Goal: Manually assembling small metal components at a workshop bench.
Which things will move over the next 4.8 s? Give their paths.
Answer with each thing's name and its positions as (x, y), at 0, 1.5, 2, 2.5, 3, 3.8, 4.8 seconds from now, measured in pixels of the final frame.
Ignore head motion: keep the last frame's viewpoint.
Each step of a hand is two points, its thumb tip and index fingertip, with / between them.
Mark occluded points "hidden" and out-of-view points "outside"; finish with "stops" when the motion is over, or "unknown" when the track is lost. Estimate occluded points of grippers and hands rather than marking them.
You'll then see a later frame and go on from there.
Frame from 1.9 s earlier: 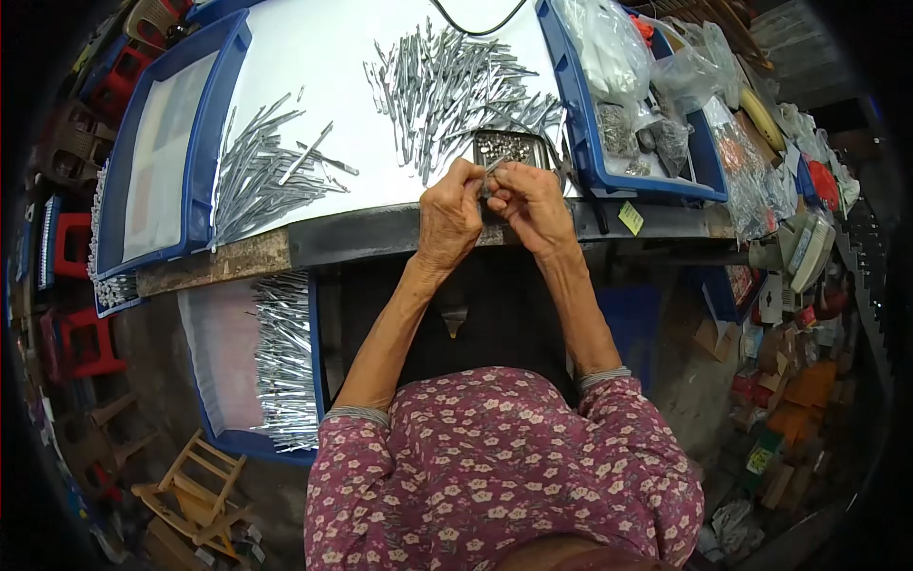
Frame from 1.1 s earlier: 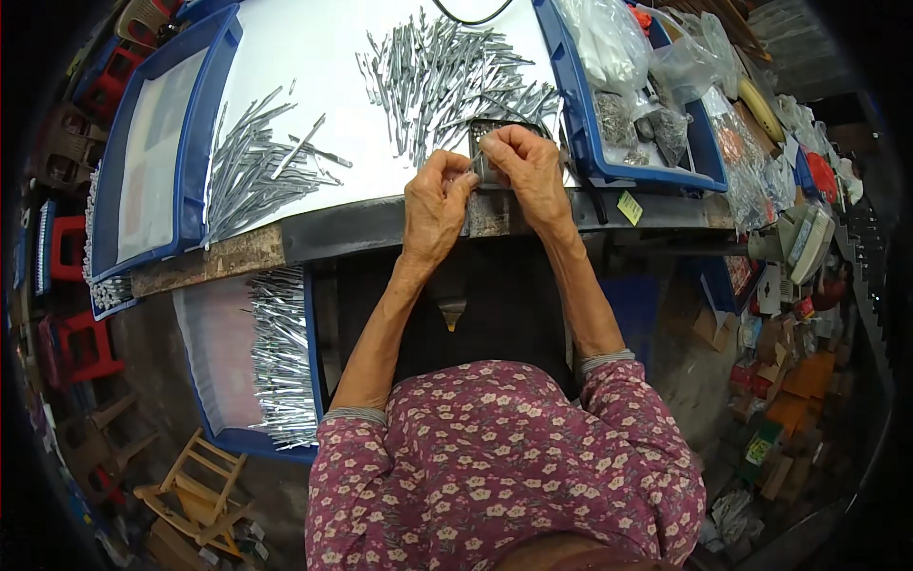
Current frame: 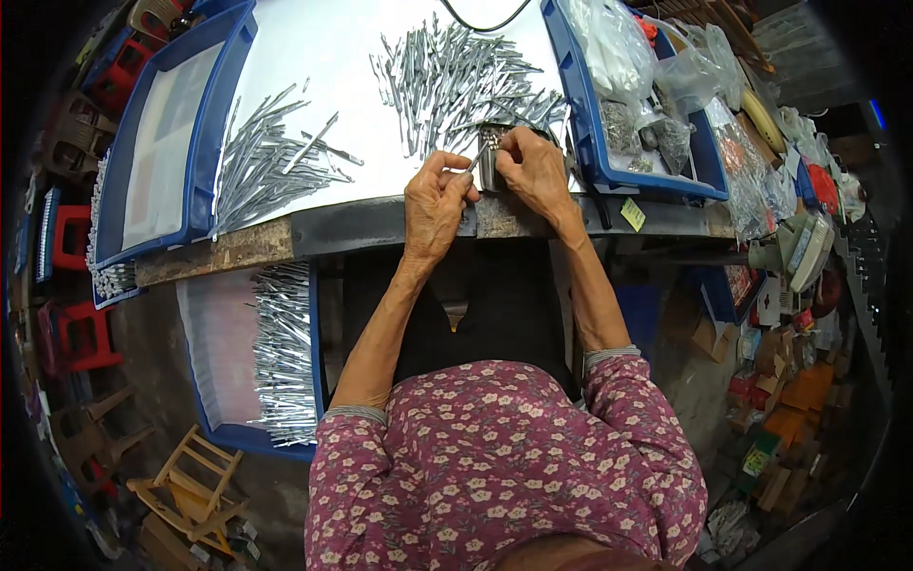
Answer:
slim silver metal compass leg: (471, 167) (486, 165) (478, 154) (478, 151) (475, 147) (488, 142) (483, 135)
left hand: (470, 174)/(471, 170) (478, 172)/(480, 166) (477, 160)/(479, 158) (472, 153)/(477, 150) (470, 150)/(473, 147) (488, 149)/(489, 144) (476, 147)/(478, 142)
right hand: (506, 151)/(512, 152) (497, 166)/(507, 144) (492, 153)/(498, 131) (486, 149)/(490, 133) (483, 143)/(485, 131) (499, 131)/(498, 127) (489, 138)/(498, 120)

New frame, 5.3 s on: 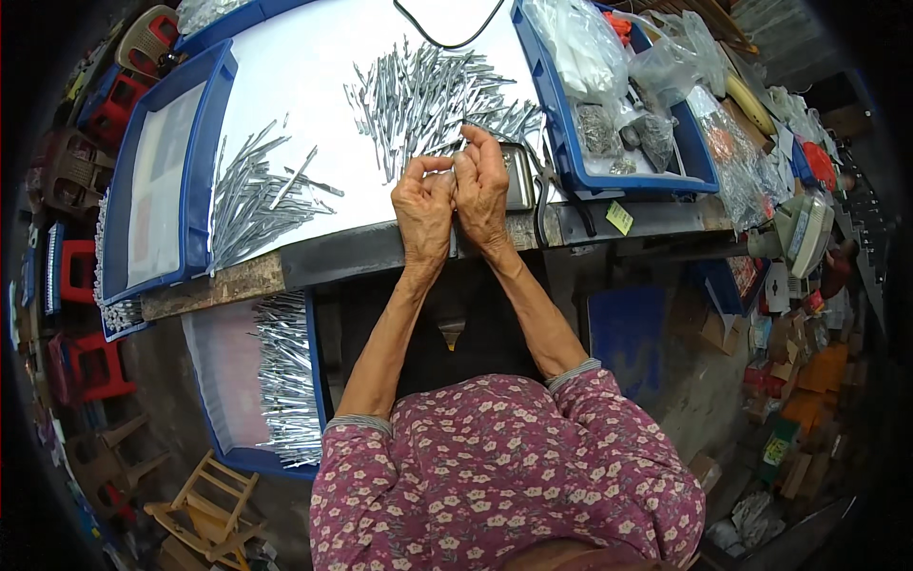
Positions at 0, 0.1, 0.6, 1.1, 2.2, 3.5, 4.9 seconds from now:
slim silver metal compass leg: (455, 161) (456, 158) (482, 97) hidden hidden hidden hidden
slim silver metal compass leg: (294, 177) (294, 177) (294, 177) (294, 177) (301, 170) (461, 160) (469, 176)
left hand: (450, 174)/(452, 169) (450, 169)/(453, 163) (485, 110)/(480, 93) (464, 94)/(468, 75) (294, 168)/(296, 158) (470, 167)/(463, 152) (469, 179)/(473, 166)
right hand: (462, 153)/(465, 132) (468, 148)/(469, 129) (506, 170)/(502, 158) (488, 176)/(487, 171) (492, 163)/(497, 162) (490, 159)/(486, 159) (491, 164)/(488, 166)

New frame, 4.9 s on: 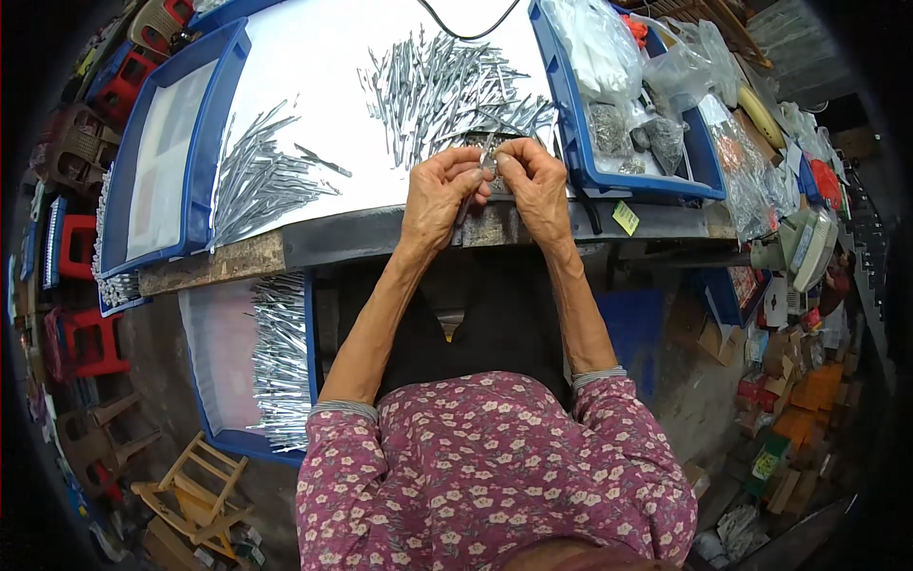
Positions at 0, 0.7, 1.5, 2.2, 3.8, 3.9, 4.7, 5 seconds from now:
slim silver metal compass leg: (479, 166) (481, 167) (494, 177) (476, 169) stops
left hand: (480, 169)/(484, 156) (483, 173)/(482, 161) (502, 185)/(499, 171) (480, 173)/(481, 168) (479, 179)/(478, 174) (479, 178)/(477, 173) (471, 177)/(469, 175) (472, 179)/(470, 178)
right hand: (503, 155)/(499, 157) (503, 160)/(500, 161) (511, 148)/(508, 142) (503, 161)/(500, 162) (492, 172)/(487, 176) stops

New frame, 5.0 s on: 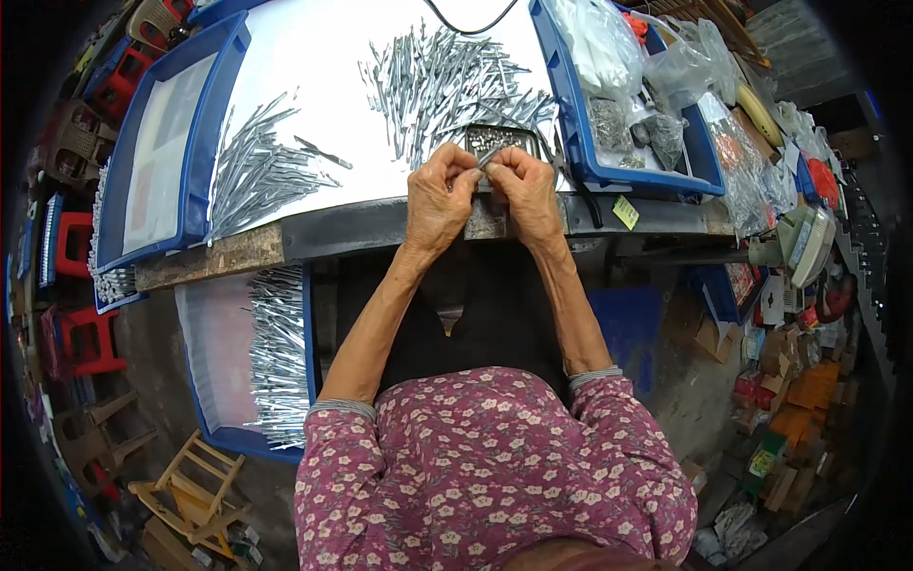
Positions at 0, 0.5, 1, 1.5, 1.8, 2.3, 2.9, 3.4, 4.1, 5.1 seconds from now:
slim silver metal compass leg: (482, 163) (479, 161) (478, 162) (476, 162) (471, 162) (474, 162) (473, 166) (472, 164) (478, 168) (454, 173)
left hand: (473, 171)/(471, 170) (471, 170)/(468, 170) (469, 168)/(470, 167) (466, 169)/(467, 169) (465, 165)/(465, 165) (471, 168)/(471, 169) (466, 169)/(463, 173) (462, 168)/(463, 170) (465, 173)/(464, 176) (449, 175)/(454, 178)
right hand: (489, 164)/(488, 170) (484, 165)/(485, 171) (489, 162)/(482, 166) (493, 164)/(482, 168) (487, 158)/(476, 160) (483, 162)/(477, 167) (479, 166)/(472, 175) (477, 162)/(470, 170) (484, 171)/(480, 185) (510, 148)/(510, 144)

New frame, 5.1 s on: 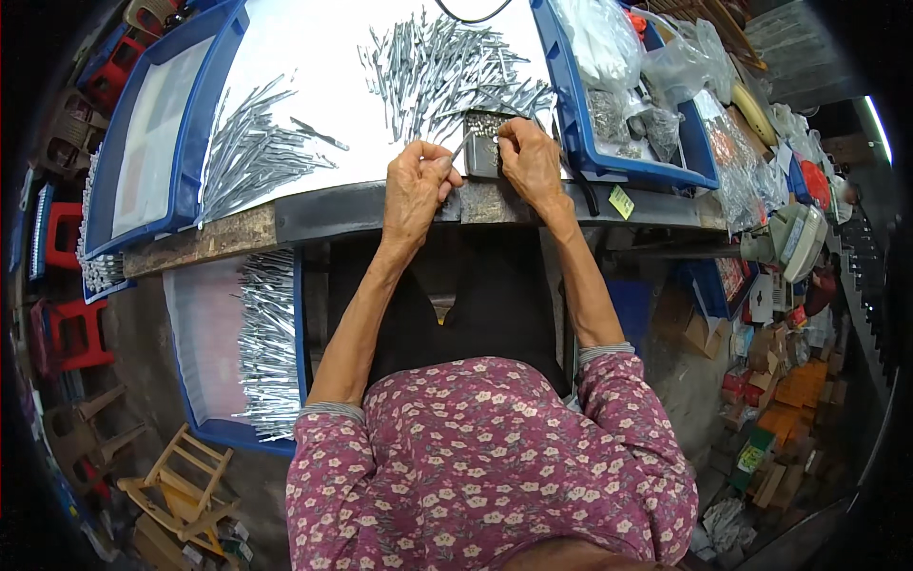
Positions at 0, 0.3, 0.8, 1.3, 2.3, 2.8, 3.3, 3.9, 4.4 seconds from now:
slim silver metal compass leg: (452, 157) (457, 158) (455, 156) (464, 151) (471, 145) (472, 140) (466, 138) (466, 138) (478, 132)
left hand: (447, 159)/(452, 161) (454, 169)/(453, 165) (454, 163)/(453, 153) (460, 158)/(461, 151) (467, 151)/(472, 146) (464, 143)/(467, 141) (460, 145)/(466, 140) (459, 143)/(462, 142) (468, 140)/(474, 136)
right hand: (507, 135)/(508, 131) (501, 133)/(504, 132) (498, 136)/(501, 137) (476, 155)/(480, 143) (483, 144)/(495, 123) (481, 137)/(487, 121) (481, 127)/(477, 122) (468, 132)/(484, 110) (491, 117)/(495, 101)

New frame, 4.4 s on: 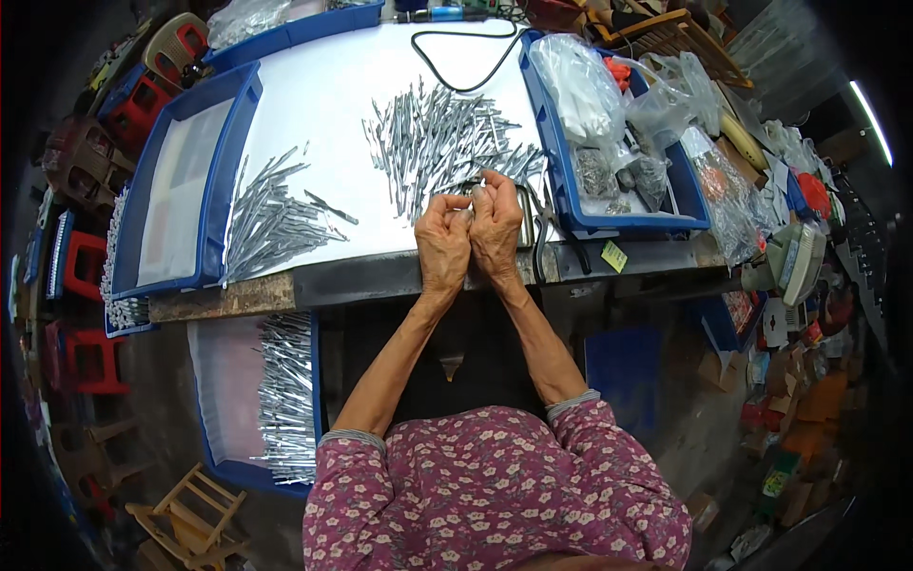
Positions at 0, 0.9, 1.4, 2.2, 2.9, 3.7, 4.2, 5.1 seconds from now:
slim silver metal compass leg: (471, 204) (470, 129) hidden hidden hidden hidden hidden hidden
slim silver metal compass leg: (332, 208) (332, 208) (337, 210) (344, 213) (350, 201) (359, 186) (366, 187) (425, 224)
left hand: (462, 212)/(467, 208) (470, 151)/(478, 138) (350, 182)/(354, 171) (332, 207)/(338, 204) (343, 194)/(340, 178) (348, 201)/(351, 196) (356, 202)/(359, 197) (421, 207)/(429, 204)
right hand: (481, 189)/(485, 173) (496, 225)/(499, 205) (485, 226)/(483, 213) (483, 228)/(480, 220) (510, 220)/(507, 210) (482, 221)/(485, 217) (481, 213)/(489, 207) (480, 210)/(476, 210)

